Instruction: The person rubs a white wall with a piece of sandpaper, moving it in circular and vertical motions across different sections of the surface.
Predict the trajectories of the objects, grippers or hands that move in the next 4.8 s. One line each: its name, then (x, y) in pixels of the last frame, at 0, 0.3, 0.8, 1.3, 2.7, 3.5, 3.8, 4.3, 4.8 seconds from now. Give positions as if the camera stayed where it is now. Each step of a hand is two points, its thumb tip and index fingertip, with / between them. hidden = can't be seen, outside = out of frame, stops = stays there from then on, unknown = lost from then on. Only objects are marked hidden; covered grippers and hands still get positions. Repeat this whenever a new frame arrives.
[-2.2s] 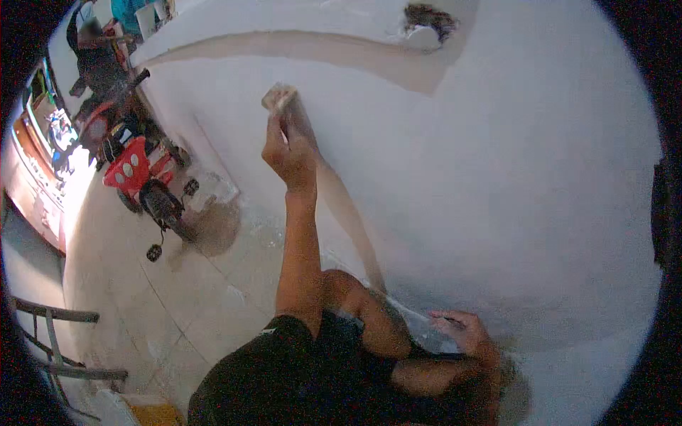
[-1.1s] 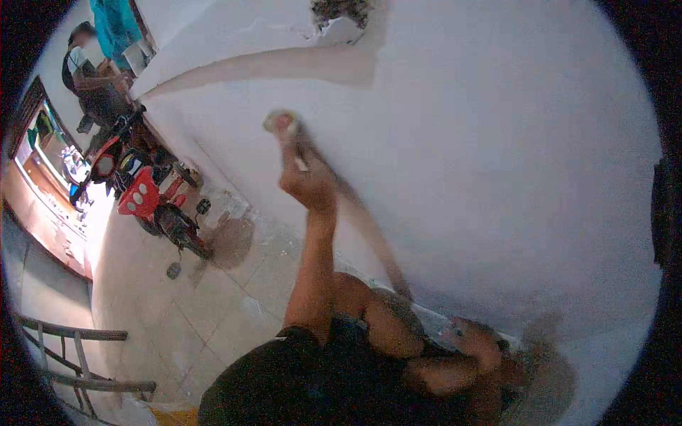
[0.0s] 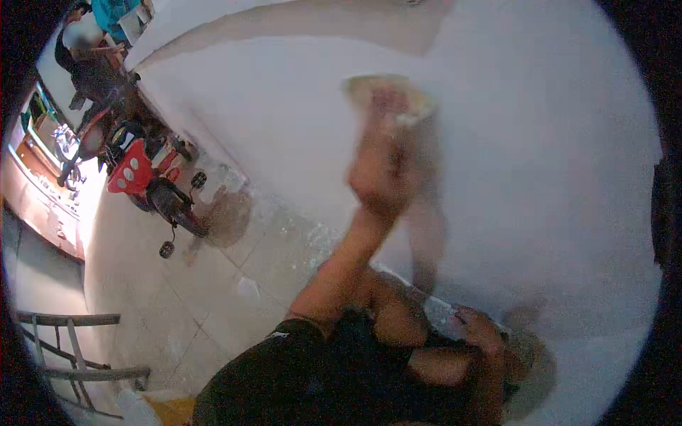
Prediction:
yellowish folded sandpaper: (390, 97) (287, 92) (285, 91) (276, 95) hidden hidden hidden hidden hidden
whitish folded sandpaper: (457, 322) (456, 322) (458, 322) (456, 322) (456, 319) (402, 346) (398, 345) (398, 344) (471, 306)
left hand: (397, 131)/(391, 100) (301, 105)/(296, 90) (299, 106)/(291, 87) (292, 104)/(285, 91) (333, 100)/(327, 100) (358, 113)/(352, 101) (356, 110)/(352, 92) (354, 118)/(351, 98) (358, 118)/(354, 97)
right hand: (449, 317)/(453, 310) (454, 318)/(458, 311) (455, 320)/(460, 310) (452, 319)/(457, 308) (452, 319)/(455, 306) (400, 353)/(397, 343) (399, 346)/(400, 336) (398, 347)/(400, 346) (462, 301)/(469, 299)

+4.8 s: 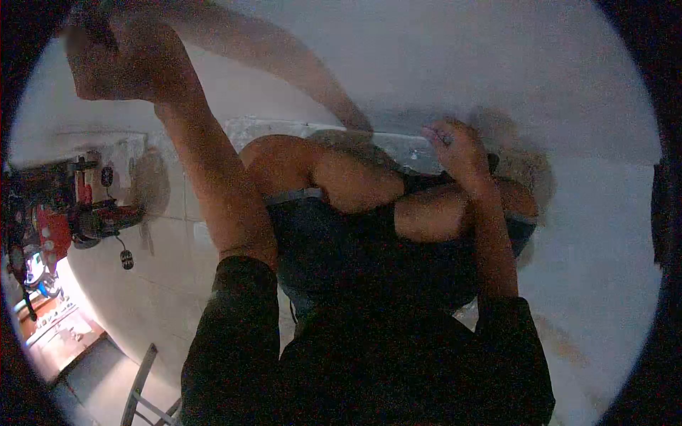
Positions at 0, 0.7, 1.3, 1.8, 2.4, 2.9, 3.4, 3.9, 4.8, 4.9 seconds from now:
yellowish folded sandpaper: hidden outside hidden outside hidden (76, 26) hidden (84, 19) hidden hidden
whitish folded sandpaper: (439, 137) (447, 144) (452, 149) (458, 152) (458, 152) (459, 147) stops
right hand: (425, 135)/(433, 129) (444, 151)/(443, 136) (447, 154)/(443, 138) (452, 155)/(448, 137) (448, 154)/(445, 134) (453, 150)/(448, 133) stops

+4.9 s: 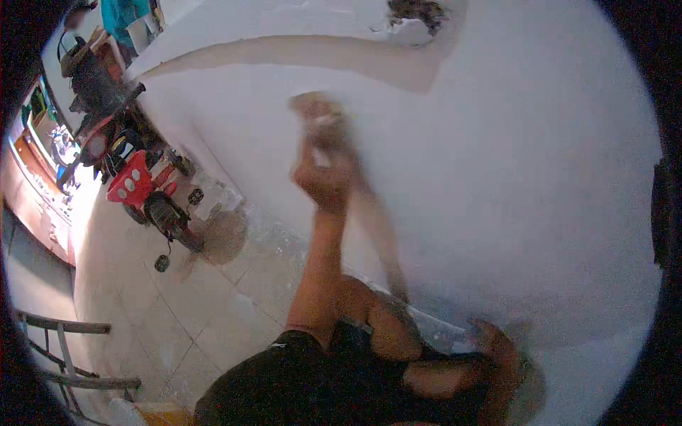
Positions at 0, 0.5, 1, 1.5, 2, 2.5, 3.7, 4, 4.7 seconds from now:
yellowish folded sandpaper: (317, 109) (310, 111) (315, 114) (330, 97) (368, 100) (407, 113) (375, 173) (401, 121) (389, 189)
whitish folded sandpaper: (475, 332) (480, 335) (476, 335) (478, 333) (484, 336) (477, 339) (488, 348) (484, 343) (490, 346)
left hand: (336, 132)/(333, 115) (325, 130)/(317, 117) (333, 133)/(320, 116) (345, 111)/(336, 83) (391, 125)/(376, 111) (406, 141)/(408, 104) (374, 181)/(371, 151) (394, 136)/(390, 101) (394, 194)/(395, 168)
right hand: (471, 333)/(473, 320) (471, 334)/(474, 322) (472, 337)/(477, 325) (476, 331)/(479, 321) (477, 337)/(483, 321) (471, 340)/(475, 328) (480, 348)/(486, 331) (479, 342)/(482, 325) (483, 346)/(490, 330)

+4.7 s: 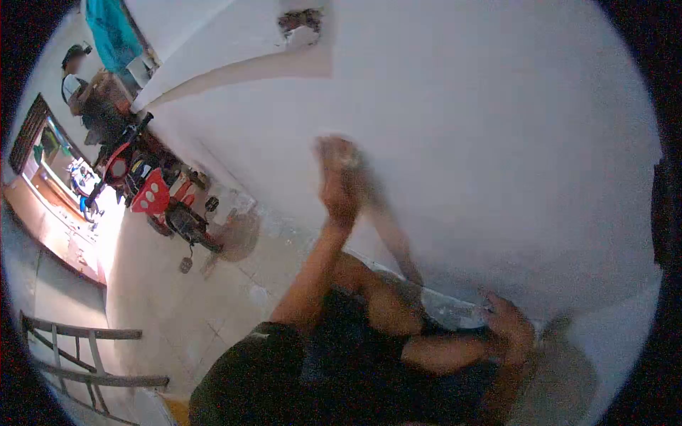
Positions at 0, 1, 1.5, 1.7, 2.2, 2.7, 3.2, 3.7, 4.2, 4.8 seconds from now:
yellowish folded sandpaper: (341, 155) (352, 170) (348, 167) (282, 107) (274, 105) (262, 104) (257, 109) (257, 131) (313, 119) (330, 143)
left hand: (347, 159)/(343, 137) (357, 178)/(346, 155) (350, 175)/(343, 154) (297, 114)/(279, 96) (294, 116)/(279, 97) (277, 111)/(263, 94) (280, 116)/(264, 100) (264, 133)/(258, 118) (319, 133)/(314, 112) (342, 152)/(338, 130)

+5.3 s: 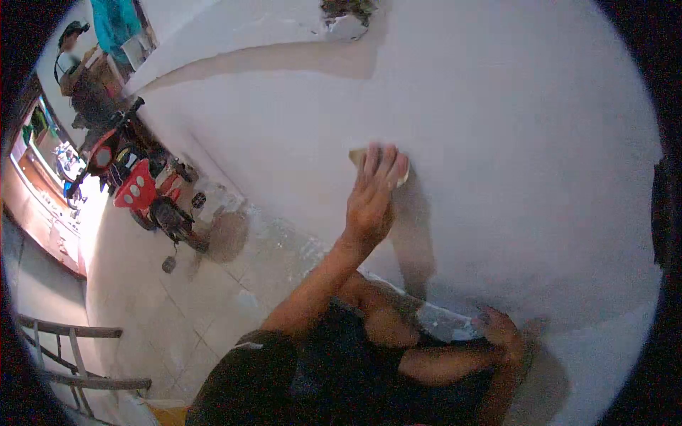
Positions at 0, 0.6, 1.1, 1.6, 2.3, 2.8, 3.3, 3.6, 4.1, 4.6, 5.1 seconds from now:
yellowish folded sandpaper: (379, 165) (370, 184) (395, 197) (424, 249) (440, 322) (437, 329) (456, 330) (440, 329) (421, 332) (429, 338) (432, 341)
whitish folded sandpaper: (481, 321) (479, 319) (479, 320) (469, 314) (602, 268) (559, 127) (591, 133) (641, 231) (634, 241) (615, 252) (606, 110)
left hand: (384, 179)/(382, 152) (367, 193)/(365, 169) (389, 209)/(398, 188) (420, 265)/(429, 244) (443, 324)/(449, 314) (436, 337)/(447, 325) (438, 336)/(445, 323) (432, 336)/(439, 324) (420, 341)/(428, 332) (427, 346)/(435, 338) (430, 348)/(438, 341)
right hand: (476, 320)/(482, 305) (473, 322)/(480, 308) (471, 319)/(478, 305) (462, 311)/(464, 299) (615, 271)/(622, 265) (553, 139)/(561, 111) (583, 141)/(586, 113) (633, 228)/(645, 212) (627, 238)/(642, 221) (604, 248)/(621, 226) (590, 129)/(590, 87)

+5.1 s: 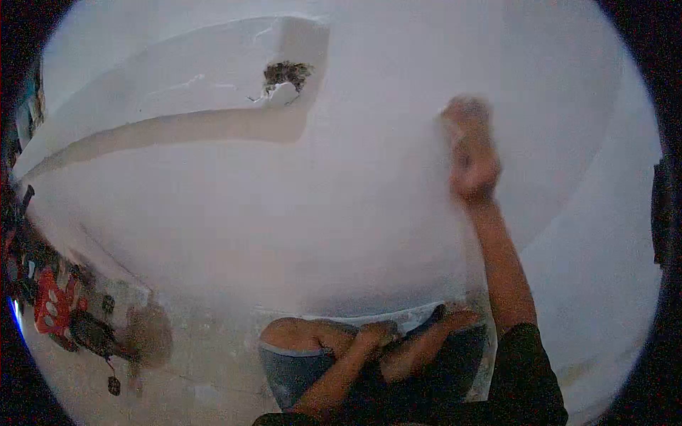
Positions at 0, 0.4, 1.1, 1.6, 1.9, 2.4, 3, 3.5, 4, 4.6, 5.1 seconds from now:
whitish folded sandpaper: (461, 117) (367, 153) (448, 17) (446, 33) (406, 122) (435, 138) (494, 111) (492, 128) (485, 143) (523, 145) (519, 148)
left hand: (391, 336)/(393, 328) (390, 339)/(393, 331) (399, 335)/(398, 326) (397, 331)/(393, 326) (393, 331)/(390, 324) (391, 328)/(389, 317) (389, 333)/(385, 324) (391, 333)/(394, 322) stops
right hand: (453, 131)/(450, 108) (380, 158)/(358, 134) (435, 47)/(421, 14) (431, 53)/(425, 26) (408, 142)/(402, 117) (430, 151)/(428, 127) (490, 123)/(490, 100) (492, 138)/(492, 116) (479, 152)/(483, 130) (516, 155)/(521, 138) (510, 157)/(516, 143)

